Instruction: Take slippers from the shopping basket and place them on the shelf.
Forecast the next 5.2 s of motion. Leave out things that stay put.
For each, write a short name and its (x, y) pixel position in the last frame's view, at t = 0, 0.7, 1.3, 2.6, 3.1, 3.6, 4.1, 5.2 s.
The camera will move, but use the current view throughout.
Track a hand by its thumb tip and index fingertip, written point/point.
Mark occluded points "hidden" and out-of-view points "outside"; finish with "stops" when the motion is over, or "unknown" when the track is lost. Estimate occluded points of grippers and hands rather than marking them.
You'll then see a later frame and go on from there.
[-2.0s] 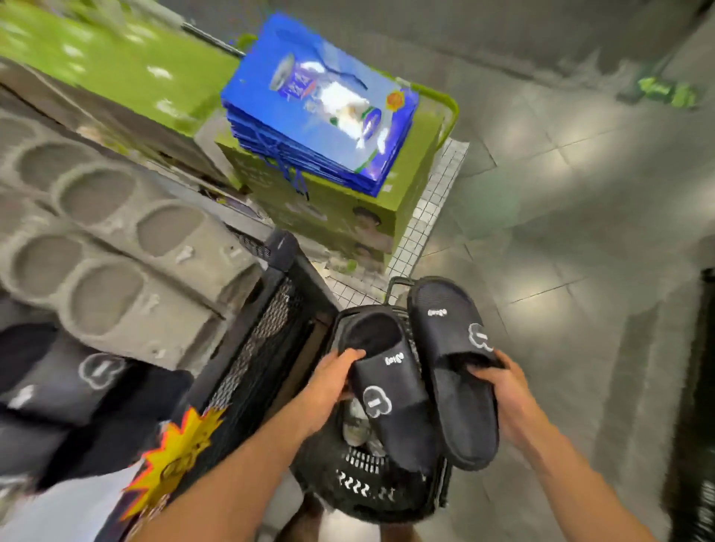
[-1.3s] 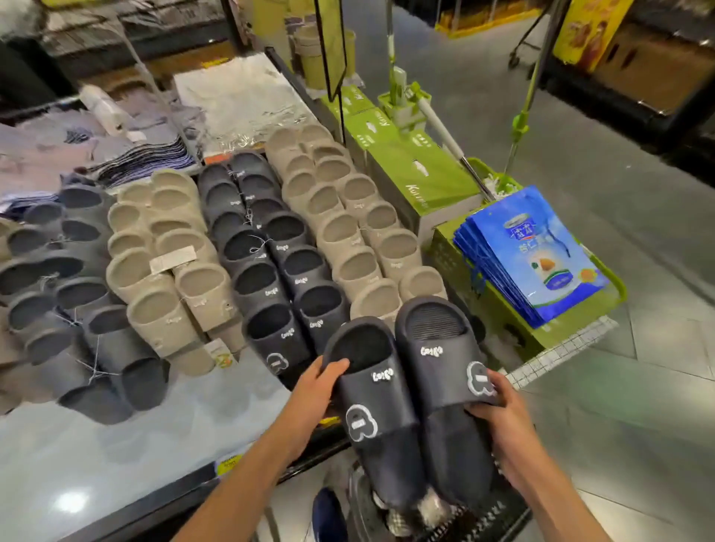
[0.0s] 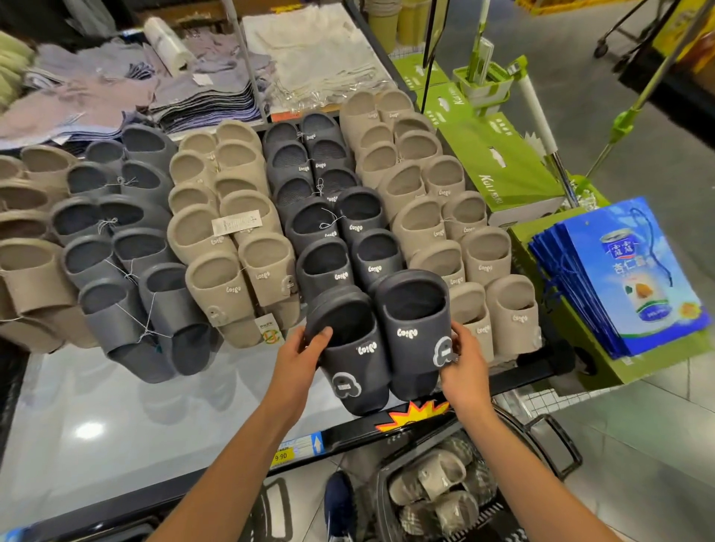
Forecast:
black slipper: (351, 350) (360, 375) (361, 382) (362, 384) (353, 378) stops
black slipper: (414, 332) (418, 351) (417, 362) stops
left hand: (327, 328)/(326, 320) (341, 359)/(333, 360) (343, 365)/(334, 365) (356, 368)/(338, 347) (451, 376)/(443, 370) (525, 509)/(514, 490) (496, 508)/(487, 500) (442, 474)/(440, 457)
right hand: (439, 352)/(443, 322) (448, 388)/(445, 363) (446, 399)/(443, 375) (453, 402)/(460, 389) (490, 415)/(496, 407) outside outside (458, 497)/(464, 508)

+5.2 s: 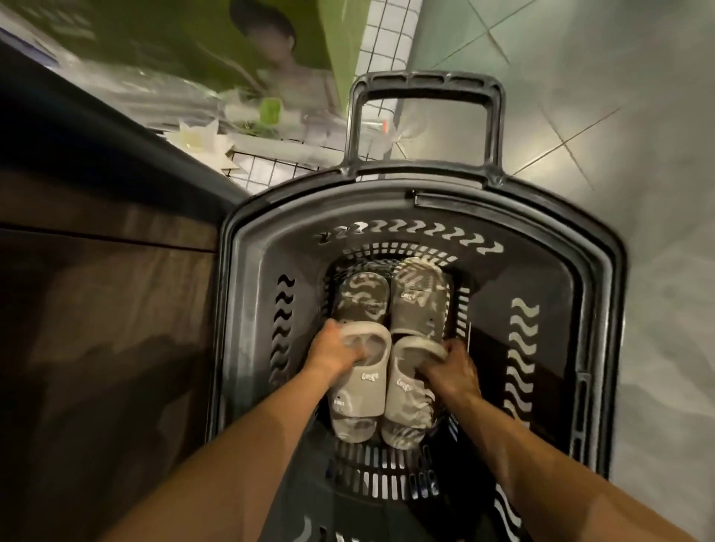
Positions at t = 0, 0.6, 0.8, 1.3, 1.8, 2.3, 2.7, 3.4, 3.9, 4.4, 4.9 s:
beige slipper: (360, 378) (366, 358) (359, 395) hidden hidden hidden hidden hidden hidden hidden hidden
beige slipper: (411, 389) (447, 365) (546, 411) hidden hidden hidden hidden hidden hidden hidden hidden
left hand: (368, 354)/(346, 334) (364, 339)/(345, 329) (356, 361)/(321, 331) unknown
right hand: (412, 355)/(434, 348) (455, 346)/(464, 339) (554, 358)/(567, 344) unknown

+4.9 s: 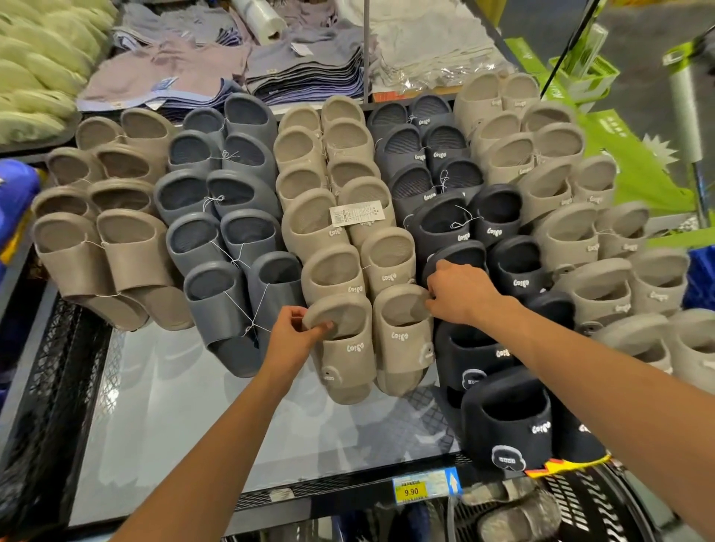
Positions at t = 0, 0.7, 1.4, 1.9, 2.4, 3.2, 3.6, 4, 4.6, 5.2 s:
left hand: (334, 322)/(315, 315) (337, 320)/(323, 307) (345, 321)/(328, 304) (342, 318)/(333, 311) (342, 320)/(333, 317) (337, 323)/(327, 318) (339, 323)/(335, 312) (342, 320)/(336, 311) (346, 323)/(331, 314) (347, 321)/(326, 306)
right hand: (426, 297)/(437, 292) (422, 302)/(426, 280) (418, 304)/(422, 281) (413, 301)/(419, 280) (417, 302)/(423, 282) (411, 303)/(416, 280) (413, 304)/(418, 283) (418, 298)/(421, 282) (425, 299)/(427, 287) (420, 295)/(422, 281)

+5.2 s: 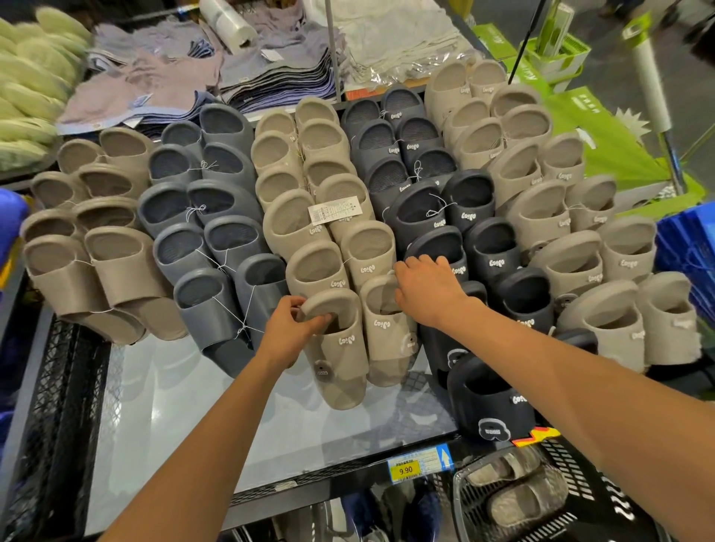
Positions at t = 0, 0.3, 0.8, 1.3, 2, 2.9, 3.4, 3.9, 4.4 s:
beige slipper: (337, 346) (338, 347) (326, 334) stops
beige slipper: (390, 329) (389, 331) (390, 307) stops
beige slipper: (503, 466) (503, 466) (503, 466) (503, 466) (503, 466) (503, 465) (506, 470) (538, 480) (686, 535)
beige slipper: (527, 497) (527, 497) (527, 497) (527, 497) (527, 497) (529, 496) (529, 501) (568, 517) outside
left hand: (332, 314)/(311, 302) (331, 300)/(305, 287) (500, 344)/(474, 340) outside outside (509, 473)/(503, 449) (518, 470)/(506, 446) (559, 474)/(546, 458) outside/(685, 507)
right hand: (399, 283)/(401, 270) (400, 286)/(404, 270) (527, 354)/(537, 361) outside outside (540, 502)/(537, 510) (541, 502)/(543, 510) (598, 514)/(593, 528) outside

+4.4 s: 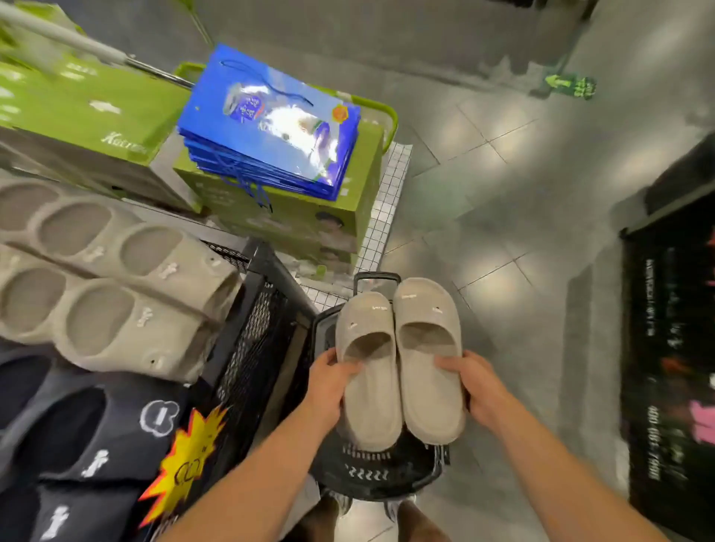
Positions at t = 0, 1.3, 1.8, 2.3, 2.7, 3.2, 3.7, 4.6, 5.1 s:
beige slipper: (369, 369) outside outside outside outside outside outside outside outside
beige slipper: (429, 359) outside outside outside outside outside outside outside outside
left hand: (369, 367)/(351, 355) outside outside outside outside outside outside outside outside
right hand: (432, 368)/(434, 360) outside outside outside outside outside outside outside outside

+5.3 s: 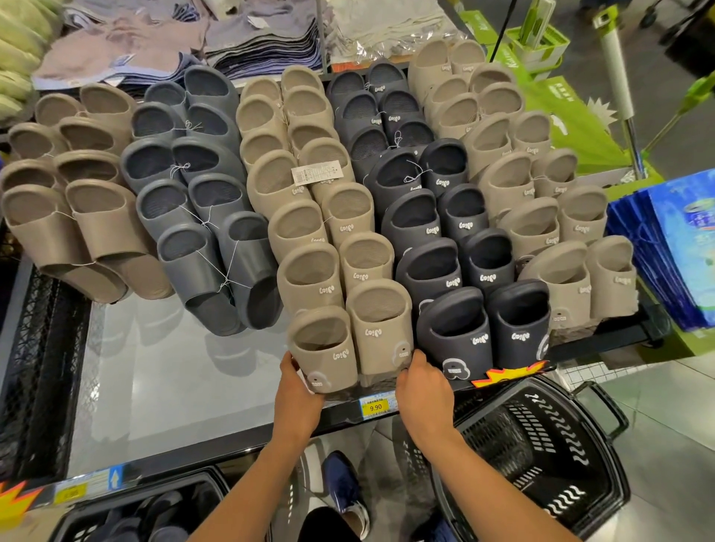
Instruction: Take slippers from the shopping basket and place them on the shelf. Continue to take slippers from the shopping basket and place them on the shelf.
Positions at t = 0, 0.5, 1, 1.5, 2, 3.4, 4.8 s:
left hand: (338, 376)/(302, 348) (333, 385)/(307, 349) (327, 395)/(300, 368) (309, 398)/(304, 409) (194, 456)/(191, 471) outside outside
right hand: (406, 372)/(411, 370) (406, 382)/(410, 375) (400, 408)/(410, 395) (373, 402)/(382, 401) (241, 431)/(268, 420) outside outside/(183, 541)

